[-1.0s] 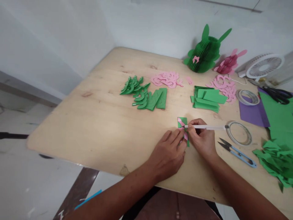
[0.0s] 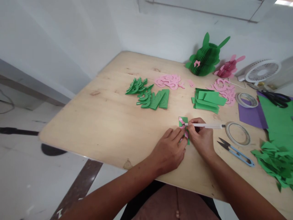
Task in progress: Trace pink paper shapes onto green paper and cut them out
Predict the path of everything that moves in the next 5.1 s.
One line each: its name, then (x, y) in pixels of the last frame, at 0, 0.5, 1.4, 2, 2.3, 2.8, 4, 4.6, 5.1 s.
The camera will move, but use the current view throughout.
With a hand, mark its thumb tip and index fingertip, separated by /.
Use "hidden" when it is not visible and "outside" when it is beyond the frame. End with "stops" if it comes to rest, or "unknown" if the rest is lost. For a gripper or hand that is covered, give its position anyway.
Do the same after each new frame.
white pen: (204, 125) (204, 125) (202, 126) (201, 126) (201, 127) (201, 127) (199, 130) (194, 133) (194, 134)
right hand: (189, 124)/(188, 126) (188, 124)/(188, 125) (186, 123)/(186, 123) (185, 123)/(185, 123) (185, 123)/(184, 123) (184, 123)/(184, 123) (187, 121)/(183, 118) (185, 125)/(180, 118) (184, 125)/(179, 119)

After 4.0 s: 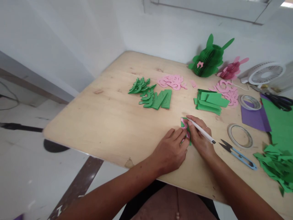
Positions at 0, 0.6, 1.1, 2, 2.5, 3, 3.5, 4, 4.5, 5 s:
white pen: (201, 131) (196, 134) (196, 135) (196, 136) (197, 136) (194, 136) (194, 135) (196, 134) stops
right hand: (189, 122)/(186, 118) (187, 125)/(182, 119) (186, 126)/(182, 119) (187, 126)/(182, 119) (186, 127)/(181, 121) (187, 126)/(180, 119) stops

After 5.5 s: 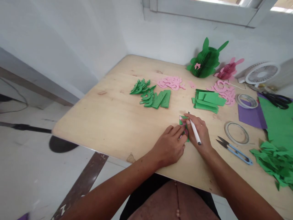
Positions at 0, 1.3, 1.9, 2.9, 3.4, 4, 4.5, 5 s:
white pen: (195, 130) (194, 130) (193, 131) (189, 133) (191, 132) stops

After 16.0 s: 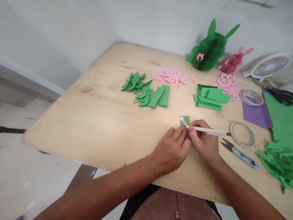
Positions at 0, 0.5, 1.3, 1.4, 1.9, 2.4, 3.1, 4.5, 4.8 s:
white pen: (207, 130) (207, 130) (206, 129) (205, 129) (213, 125) (210, 126) (208, 126) (198, 133) (197, 143)
pink paper template: (185, 124) (185, 124) (185, 124) (185, 124) (185, 127) (186, 128) (187, 129) (188, 135) (187, 133)
folded green paper strip: (184, 125) (185, 125) (185, 124) (185, 124) (187, 130) (188, 131) (188, 132) (189, 136) (187, 135)
left hand: (186, 146)/(189, 138) (187, 146)/(189, 137) (186, 146)/(189, 138) (186, 146)/(189, 138) (187, 147)/(188, 141) (187, 148)/(189, 141) (187, 148)/(188, 141) (176, 141)/(186, 140) (178, 142)/(187, 141)
right hand: (190, 127)/(190, 129) (189, 126)/(189, 129) (189, 128)/(188, 129) (189, 128)/(188, 129) (196, 120)/(195, 122) (194, 121)/(191, 120) (196, 121)/(191, 118) (191, 131)/(188, 126) (190, 141)/(186, 132)

